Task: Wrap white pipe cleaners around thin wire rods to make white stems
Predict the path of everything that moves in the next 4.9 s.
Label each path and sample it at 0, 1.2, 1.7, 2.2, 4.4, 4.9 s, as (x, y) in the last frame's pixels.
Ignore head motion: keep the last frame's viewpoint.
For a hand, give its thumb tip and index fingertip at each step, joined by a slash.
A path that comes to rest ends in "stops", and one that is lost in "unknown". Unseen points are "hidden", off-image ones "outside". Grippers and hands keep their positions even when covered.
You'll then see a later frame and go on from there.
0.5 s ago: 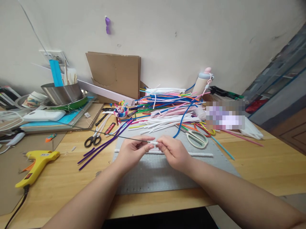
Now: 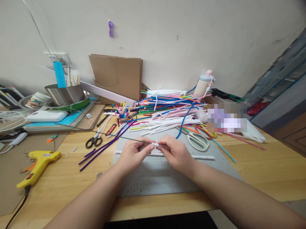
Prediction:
thin dark wire rod: (115, 136) (109, 139) (108, 139) (110, 138) (102, 135) (110, 135)
white pipe cleaner: (156, 145) (155, 148) (155, 147) (155, 148) (155, 137) (155, 141)
left hand: (154, 146)/(155, 145) (155, 149)/(152, 150) (156, 148)/(154, 150) (155, 148)/(154, 150) (146, 137)/(143, 140) (152, 141)/(153, 142)
right hand: (159, 147)/(158, 149) (155, 149)/(157, 155) (157, 149)/(156, 153) (155, 151)/(155, 152) (155, 146)/(154, 134) (159, 142)/(158, 145)

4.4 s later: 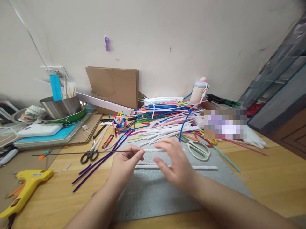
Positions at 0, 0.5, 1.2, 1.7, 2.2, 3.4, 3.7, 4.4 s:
thin dark wire rod: (98, 152) (107, 151) (105, 158) (106, 145) (104, 156) (105, 153) (112, 143) (106, 154)
white pipe cleaner: (154, 150) (154, 154) (153, 158) (152, 156) (153, 158) stops
left hand: (145, 151)/(142, 154) (151, 155)/(152, 155) (151, 160)/(150, 159) (150, 154)/(146, 154) (152, 159)/(149, 160) (155, 161)/(154, 157) (154, 160)/(152, 161) (152, 159)/(153, 159)
right hand: (155, 161)/(153, 147) (158, 156)/(157, 159) (155, 158)/(156, 163) (154, 159)/(153, 160) (156, 160)/(156, 165) (156, 160)/(156, 167) (153, 164)/(153, 164) (157, 159)/(155, 164)

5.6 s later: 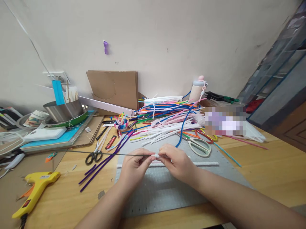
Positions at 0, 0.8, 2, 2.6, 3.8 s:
thin dark wire rod: (110, 154) (110, 154) (108, 157) (105, 160) (104, 158)

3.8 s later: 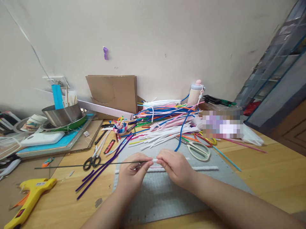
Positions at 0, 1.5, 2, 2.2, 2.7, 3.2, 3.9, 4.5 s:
thin dark wire rod: (103, 164) (110, 156) (110, 149) (120, 147) (117, 150) (116, 147) (111, 154) (108, 159)
right hand: (158, 162)/(157, 165) (160, 161)/(158, 159) (157, 162)/(161, 170) (156, 165)/(159, 173) (155, 167)/(159, 174) (153, 168)/(155, 166) (158, 162)/(159, 166) (159, 160)/(159, 163)

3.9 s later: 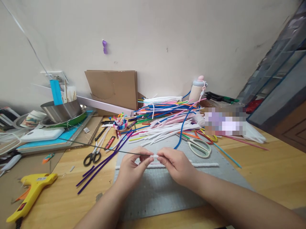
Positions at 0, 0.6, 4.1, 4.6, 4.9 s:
white pipe cleaner: (155, 156) (155, 155) (166, 155) (155, 155) (156, 153)
right hand: (158, 158)/(159, 162) (159, 156)/(160, 159) (177, 162)/(171, 150) (158, 158)/(158, 159) (160, 155)/(159, 156)

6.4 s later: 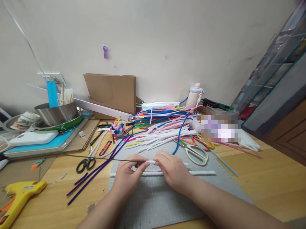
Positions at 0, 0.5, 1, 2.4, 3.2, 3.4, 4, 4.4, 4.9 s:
thin dark wire rod: (108, 159) (109, 161) (106, 163) (115, 154) (117, 147) (114, 152) (108, 153) (108, 161) (112, 160)
right hand: (158, 162)/(155, 167) (159, 163)/(158, 166) (158, 167)/(157, 165) (157, 168)/(161, 173) (154, 172)/(155, 167) (157, 167)/(159, 169) (159, 164)/(159, 168) (158, 165)/(160, 171) (157, 168)/(157, 170)

